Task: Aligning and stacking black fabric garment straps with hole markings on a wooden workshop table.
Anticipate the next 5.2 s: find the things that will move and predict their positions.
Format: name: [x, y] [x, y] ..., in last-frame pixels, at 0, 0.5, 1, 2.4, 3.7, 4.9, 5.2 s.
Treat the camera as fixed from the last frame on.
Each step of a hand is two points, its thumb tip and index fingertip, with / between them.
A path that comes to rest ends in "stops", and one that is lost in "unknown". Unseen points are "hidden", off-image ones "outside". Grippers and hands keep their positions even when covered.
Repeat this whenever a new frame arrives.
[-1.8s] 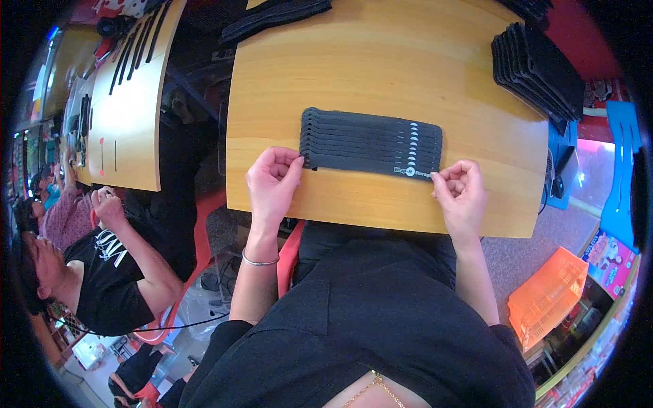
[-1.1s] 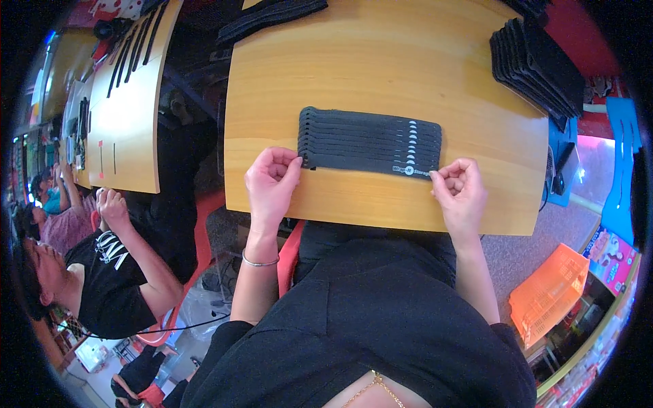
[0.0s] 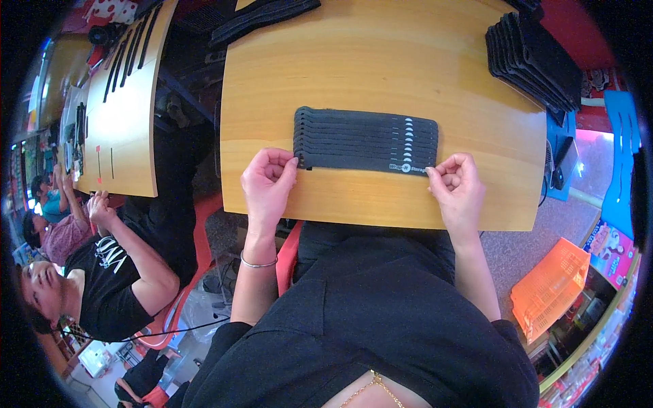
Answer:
sheet of overlapped black straps with white logos: [365, 140] [365, 140] [365, 140] [369, 144] [385, 144] [367, 140] [358, 174]
right hand: [434, 166]/[447, 163] [432, 166]/[446, 164] [432, 166]/[445, 163] [427, 152]/[442, 119] [388, 139]/[396, 87] [428, 136]/[435, 129] [389, 163]/[401, 155]

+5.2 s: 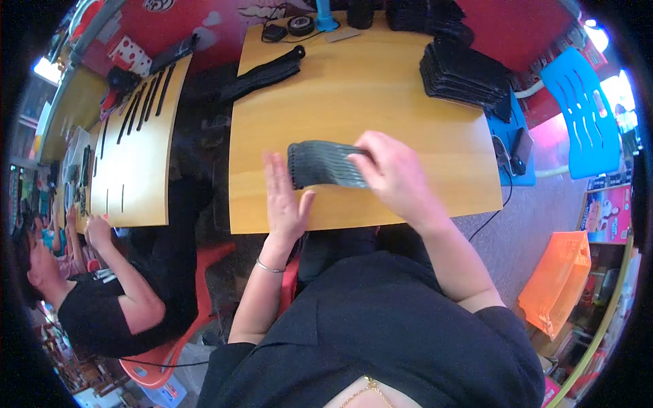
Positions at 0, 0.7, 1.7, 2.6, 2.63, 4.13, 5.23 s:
sheet of overlapped black straps with white logos: [337, 165] [401, 184] [439, 176] stops
left hand: [319, 187]/[278, 153] [288, 170]/[346, 147] [443, 83]/[457, 34] [435, 85]/[420, 32] [435, 84]/[421, 32] [434, 84]/[424, 31] [440, 69]/[450, 55]
right hand: [356, 155]/[363, 149] [471, 187]/[482, 177] [501, 114]/[514, 99] [456, 80]/[453, 30] [457, 82]/[452, 30] [449, 81]/[439, 29] [479, 78]/[472, 56]

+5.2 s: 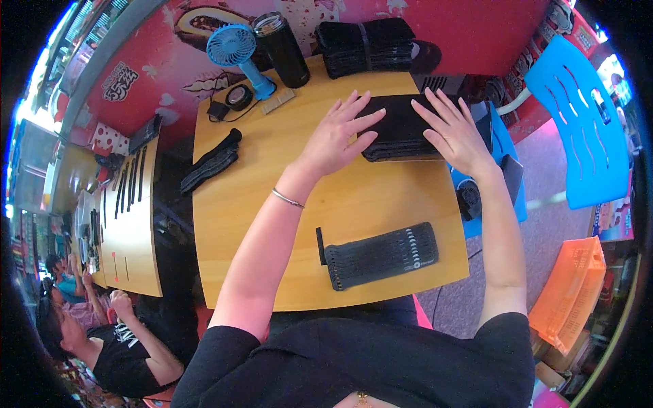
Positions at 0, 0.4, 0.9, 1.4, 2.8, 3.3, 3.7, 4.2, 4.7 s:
sheet of overlapped black straps with white logos: [382, 256] [382, 256] [386, 258] [377, 261] [449, 121] [423, 105] [421, 110] stops
left hand: [375, 133]/[387, 110] [375, 135]/[386, 110] [352, 255]/[339, 227] [345, 266]/[328, 244] [360, 108]/[351, 80] [369, 91]/[361, 84] [369, 99]/[360, 91] [368, 103]/[360, 96] unknown
right hand: [429, 129]/[419, 101] [428, 133]/[420, 101] [435, 237]/[444, 214] [424, 257]/[430, 245] [509, 109]/[504, 108] [473, 92]/[473, 90] [468, 97]/[471, 90] stops

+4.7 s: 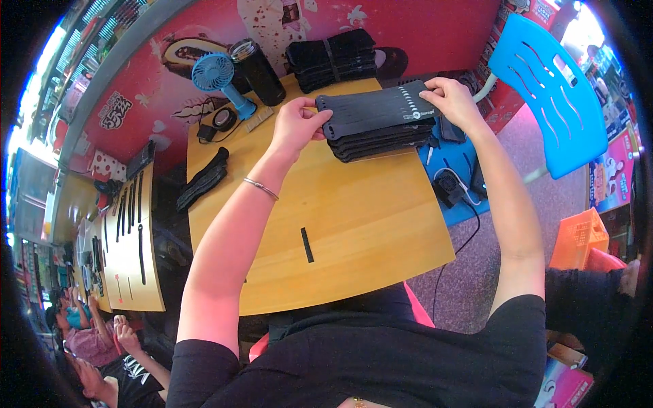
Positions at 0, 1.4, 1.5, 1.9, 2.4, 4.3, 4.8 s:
right hand: [426, 92]/[429, 87] [423, 99]/[426, 86] [422, 99]/[425, 86] [430, 89]/[431, 78] [440, 84]/[426, 87] [322, 213]/[302, 163] [321, 255]/[317, 227]

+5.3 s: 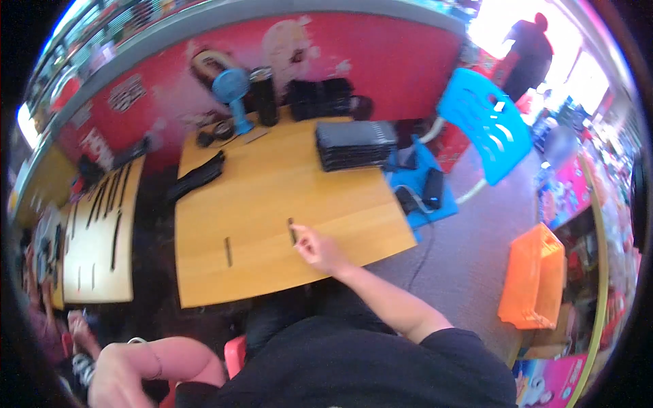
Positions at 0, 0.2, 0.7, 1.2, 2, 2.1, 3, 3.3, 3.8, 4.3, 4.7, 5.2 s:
bundle of black fabric straps: [198, 176] [198, 176] [198, 176] [210, 182] [248, 262] [254, 264] [265, 270] [273, 278] [256, 279] [217, 274] [223, 270] [222, 269]
thin bundle of black straps with logo: hidden hidden hidden hidden hidden hidden [276, 249] [277, 251] [348, 299] [249, 198] [213, 168] [224, 195]
thin bundle of black straps: hidden hidden hidden hidden hidden hidden hidden hidden [249, 256] [231, 176] [217, 156] [215, 157]
right hand: [301, 245]/[298, 225] [305, 241]/[300, 225] [307, 242]/[303, 232] [308, 240]/[305, 234] [289, 278]/[287, 253] [287, 292]/[284, 262] [300, 294]/[302, 280] [303, 289]/[307, 277] [301, 299]/[306, 289] [272, 202]/[277, 194] [242, 161]/[240, 151] [252, 173]/[237, 165]

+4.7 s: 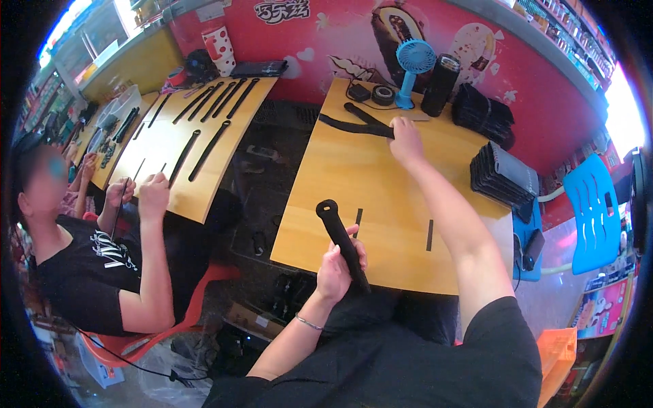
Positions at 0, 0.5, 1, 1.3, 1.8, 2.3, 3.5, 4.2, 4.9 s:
bundle of black fabric straps: [344, 245] [342, 242] [343, 244] [344, 242] [386, 251] [428, 252] [423, 263] [444, 260] [427, 249]
thin bundle of black straps with logo: [357, 128] [352, 159] [343, 138] [343, 135] [350, 136] stops
thin bundle of black straps: [368, 117] [361, 117] [344, 108] [350, 110] stops
left hand: [340, 241]/[357, 225] [342, 239]/[357, 225] [343, 239]/[357, 225] [340, 235]/[354, 221] [383, 263]/[384, 242] [388, 255]/[388, 248] [372, 202]/[394, 220] [402, 208]/[417, 238] [384, 174]/[403, 203]
right hand: [392, 135]/[395, 124] [393, 151]/[380, 135] [379, 133]/[367, 121] [364, 145]/[370, 124] [396, 247]/[390, 220] [474, 235]/[469, 221] [495, 248]/[477, 247] [513, 228]/[495, 235] [491, 227]/[473, 234]

